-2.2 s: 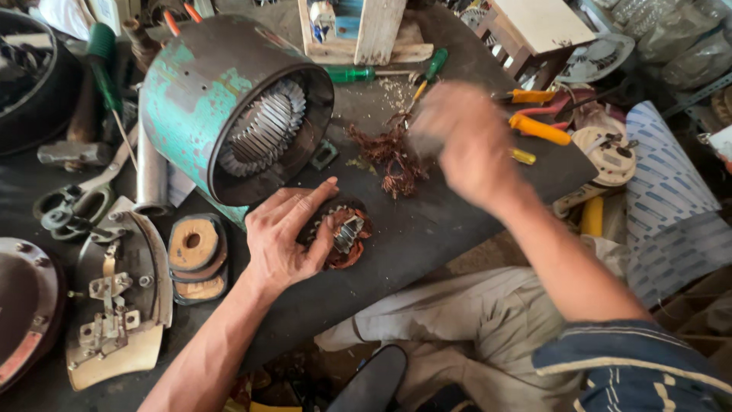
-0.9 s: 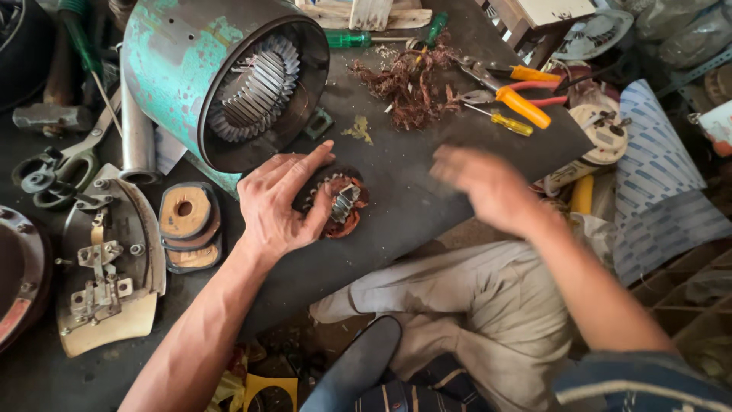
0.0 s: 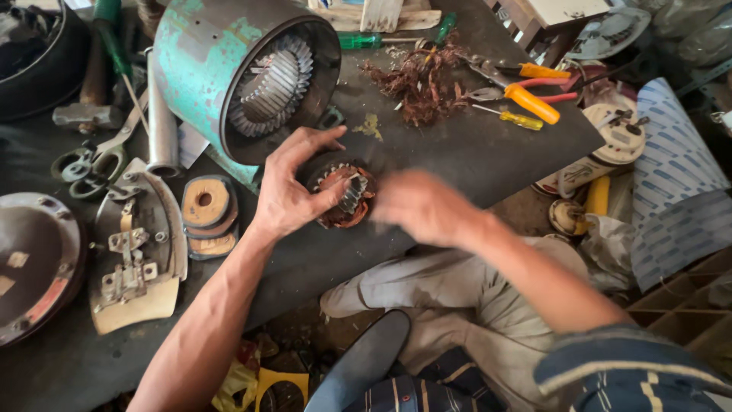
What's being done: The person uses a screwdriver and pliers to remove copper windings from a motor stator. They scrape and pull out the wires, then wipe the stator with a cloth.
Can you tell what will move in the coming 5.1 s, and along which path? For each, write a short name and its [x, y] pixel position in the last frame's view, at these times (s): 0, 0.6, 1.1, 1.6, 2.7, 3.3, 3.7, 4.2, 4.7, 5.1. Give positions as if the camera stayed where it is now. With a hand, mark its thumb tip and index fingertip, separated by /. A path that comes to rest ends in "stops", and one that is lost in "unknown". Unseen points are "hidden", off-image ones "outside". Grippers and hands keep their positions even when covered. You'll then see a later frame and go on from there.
small motor stator with copper windings: [341, 192] [316, 178] [330, 179] [321, 203] [363, 180] [355, 171] [354, 175] [356, 176] [354, 179] [353, 182]
grey-brown cloth rag: [367, 257] [279, 383] [370, 236] [410, 201] [406, 128] [414, 146] stops
tin snips with orange-yellow handles: [508, 79] [508, 79] [508, 79] [508, 79] [508, 79] [509, 78] [511, 59] [519, 58] [586, 55] [609, 82]
left hand: [343, 185]/[339, 129] [313, 171]/[292, 103] [335, 171]/[323, 109] [326, 186]/[337, 132] [353, 170]/[354, 130] [332, 178]/[337, 123] [332, 184]/[339, 127] [333, 186]/[341, 130] [332, 178]/[334, 120] [327, 176]/[333, 127]
right hand: [397, 209]/[378, 206] [315, 349]/[275, 357] [375, 277]/[350, 269] [448, 184]/[420, 167] [389, 167]/[379, 138] [529, 102]/[526, 72] [543, 73]/[534, 48] [540, 66]/[541, 41] [623, 93]/[633, 68] [655, 122]/[677, 97]

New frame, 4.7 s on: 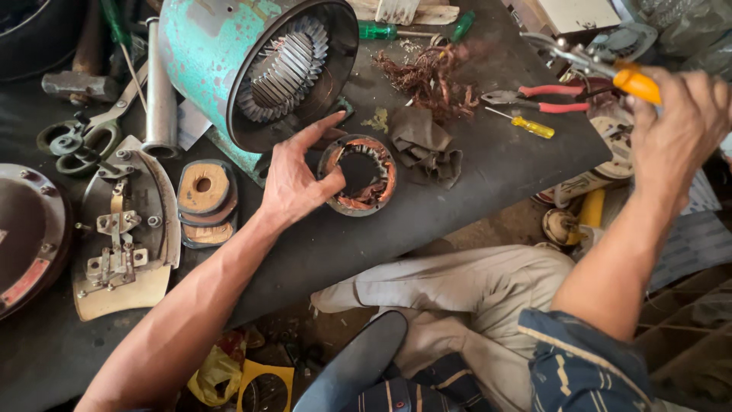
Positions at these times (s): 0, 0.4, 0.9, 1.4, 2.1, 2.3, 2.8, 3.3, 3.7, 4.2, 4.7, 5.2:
small motor stator with copper windings: [358, 174] [356, 178] [358, 178] [359, 183] [372, 192] [373, 191] [374, 186] [371, 188] [377, 201] [366, 189] [358, 179] [355, 178]
tin snips with orange-yellow handles: [600, 66] [621, 95] [577, 164] [573, 188] [464, 263] [418, 293] [414, 282] [428, 284] [439, 292] [404, 283] [390, 272] [387, 266]
left hand: [336, 172]/[342, 111] [330, 169]/[339, 119] [345, 164]/[349, 121] [358, 167]/[362, 128] [379, 185]/[388, 144] [379, 179]/[388, 140] [378, 167]/[386, 134] [374, 173]/[383, 138] [383, 197]/[395, 154] [370, 170]/[375, 139] [361, 152]/[365, 130] [354, 148]/[361, 130]
right hand: [634, 108]/[646, 83] [663, 140]/[687, 115] [564, 212]/[559, 217] [520, 253]/[544, 176] [462, 325]/[448, 269] [430, 344]/[423, 303] [419, 332]/[408, 293] [448, 329]/[422, 299] [461, 341]/[437, 311] [403, 334]/[397, 305] [387, 310]/[377, 297] [380, 305]/[386, 287]

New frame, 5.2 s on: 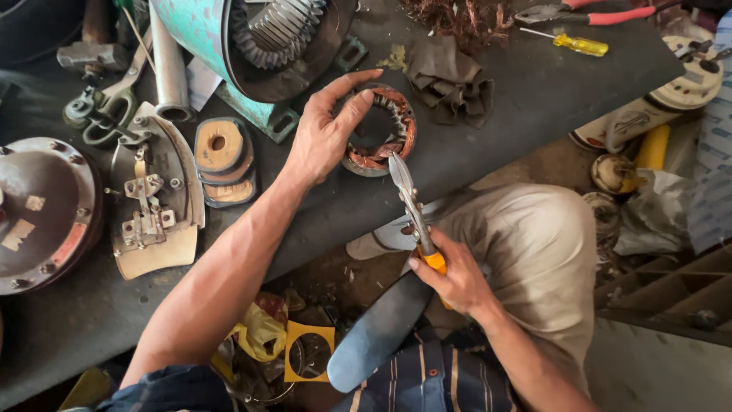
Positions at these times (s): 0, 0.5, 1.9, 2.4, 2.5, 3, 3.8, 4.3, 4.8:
small motor stator with copper windings: [375, 129] [378, 134] [371, 139] [365, 138] [366, 139] [365, 136] stops
tin snips with orange-yellow handles: [416, 222] [423, 236] [415, 233] [399, 224] [400, 224] [460, 203] [467, 98] stops
left hand: [372, 95]/[378, 76] [380, 105]/[382, 78] [373, 110]/[374, 80] [362, 104]/[367, 79] [364, 104]/[367, 79] [363, 106]/[367, 86] [357, 107]/[367, 87] stops
right hand: [412, 262]/[417, 244] [431, 285]/[410, 261] [416, 278]/[410, 256] [400, 261]/[408, 234] [400, 260]/[414, 226] [449, 262]/[450, 222] [382, 171]/[380, 147] [382, 153]/[386, 145] [388, 161]/[378, 141]

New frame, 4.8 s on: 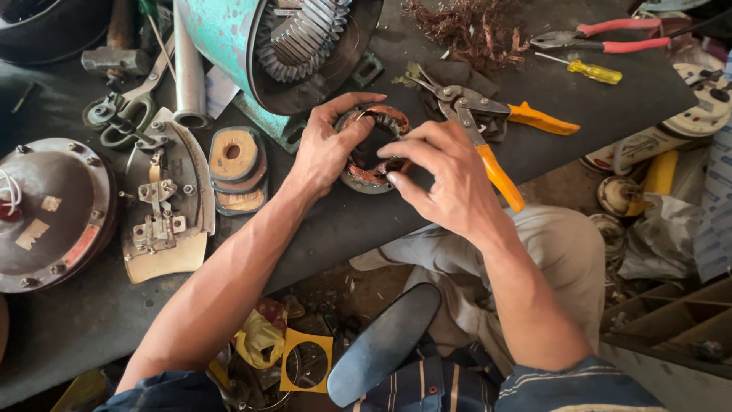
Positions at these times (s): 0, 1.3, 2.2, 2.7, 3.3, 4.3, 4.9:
small motor stator with copper windings: [373, 148] [381, 151] [378, 161] [378, 160] [377, 157] [364, 147] [361, 156]
tin snips with orange-yellow handles: [480, 118] [477, 125] [420, 266] [418, 259] [416, 258] [395, 252] [389, 247]
left hand: [369, 124]/[382, 103] [375, 131]/[389, 104] [373, 153]/[387, 111] [381, 162]/[393, 115] [380, 157]/[393, 114] [347, 101]/[354, 79] [341, 104]/[348, 83]
right hand: [398, 176]/[389, 156] [478, 189]/[515, 109] [449, 329]/[415, 285] [447, 317]/[419, 274] [449, 300]/[413, 286] [404, 298]/[383, 274] [392, 284]/[401, 242]

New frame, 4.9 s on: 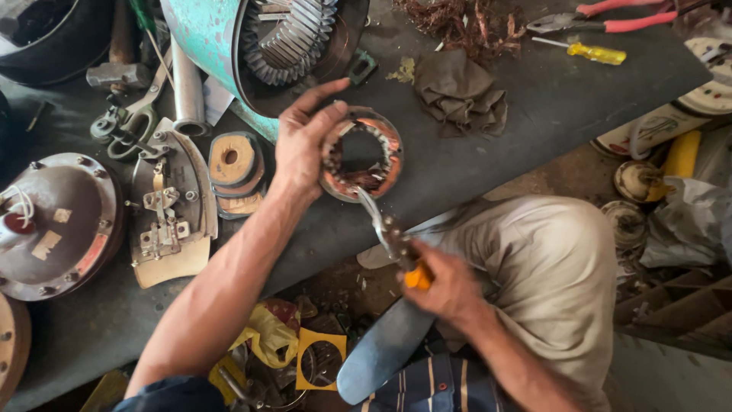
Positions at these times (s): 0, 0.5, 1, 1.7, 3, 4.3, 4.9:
small motor stator with copper windings: [361, 154] [362, 155] [369, 164] [371, 166] [377, 175] [379, 173] [375, 165]
tin snips with orange-yellow handles: [396, 244] [408, 265] [414, 271] [407, 270] [421, 289] [408, 268] [419, 267]
left hand: [339, 104]/[344, 82] [343, 107]/[348, 88] [357, 116]/[359, 88] [358, 117]/[360, 88] [375, 135]/[374, 94] [375, 130]/[373, 85] [366, 119]/[361, 76]
right hand: [400, 281]/[408, 239] [421, 318]/[400, 294] [432, 329]/[407, 291] [419, 321]/[394, 293] [441, 349]/[414, 315] [417, 321]/[398, 290] [425, 314]/[423, 272]

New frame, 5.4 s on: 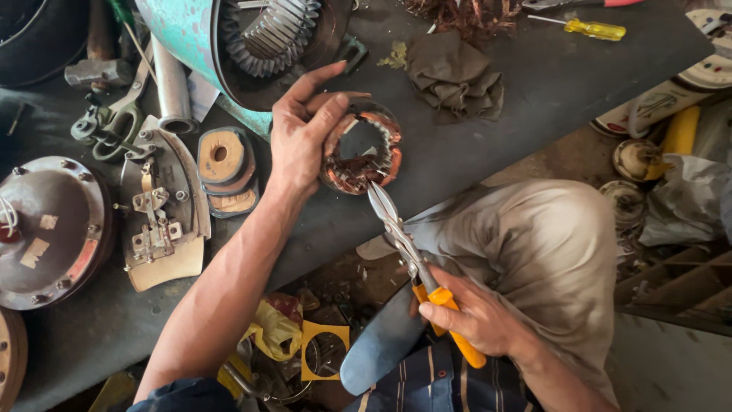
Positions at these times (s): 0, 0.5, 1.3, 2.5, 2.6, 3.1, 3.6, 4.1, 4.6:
tin snips with orange-yellow handles: [412, 259] [414, 248] [423, 254] [414, 240] [413, 240] [416, 241] [419, 238] [415, 230] [417, 240]
left hand: [343, 99]/[341, 67] [331, 90]/[335, 69] [352, 106]/[352, 72] [334, 99]/[337, 66] [333, 99]/[336, 68] [328, 97]/[330, 66] [332, 95]/[333, 64] [327, 93]/[329, 67] [334, 97]/[336, 70]
right hand: [423, 309]/[411, 290] [426, 299]/[431, 293] [437, 305]/[442, 290] [423, 287]/[423, 255] [421, 284]/[421, 244] [425, 287]/[426, 248] [430, 285]/[425, 242] [426, 275]/[420, 236] [428, 288]/[423, 251]

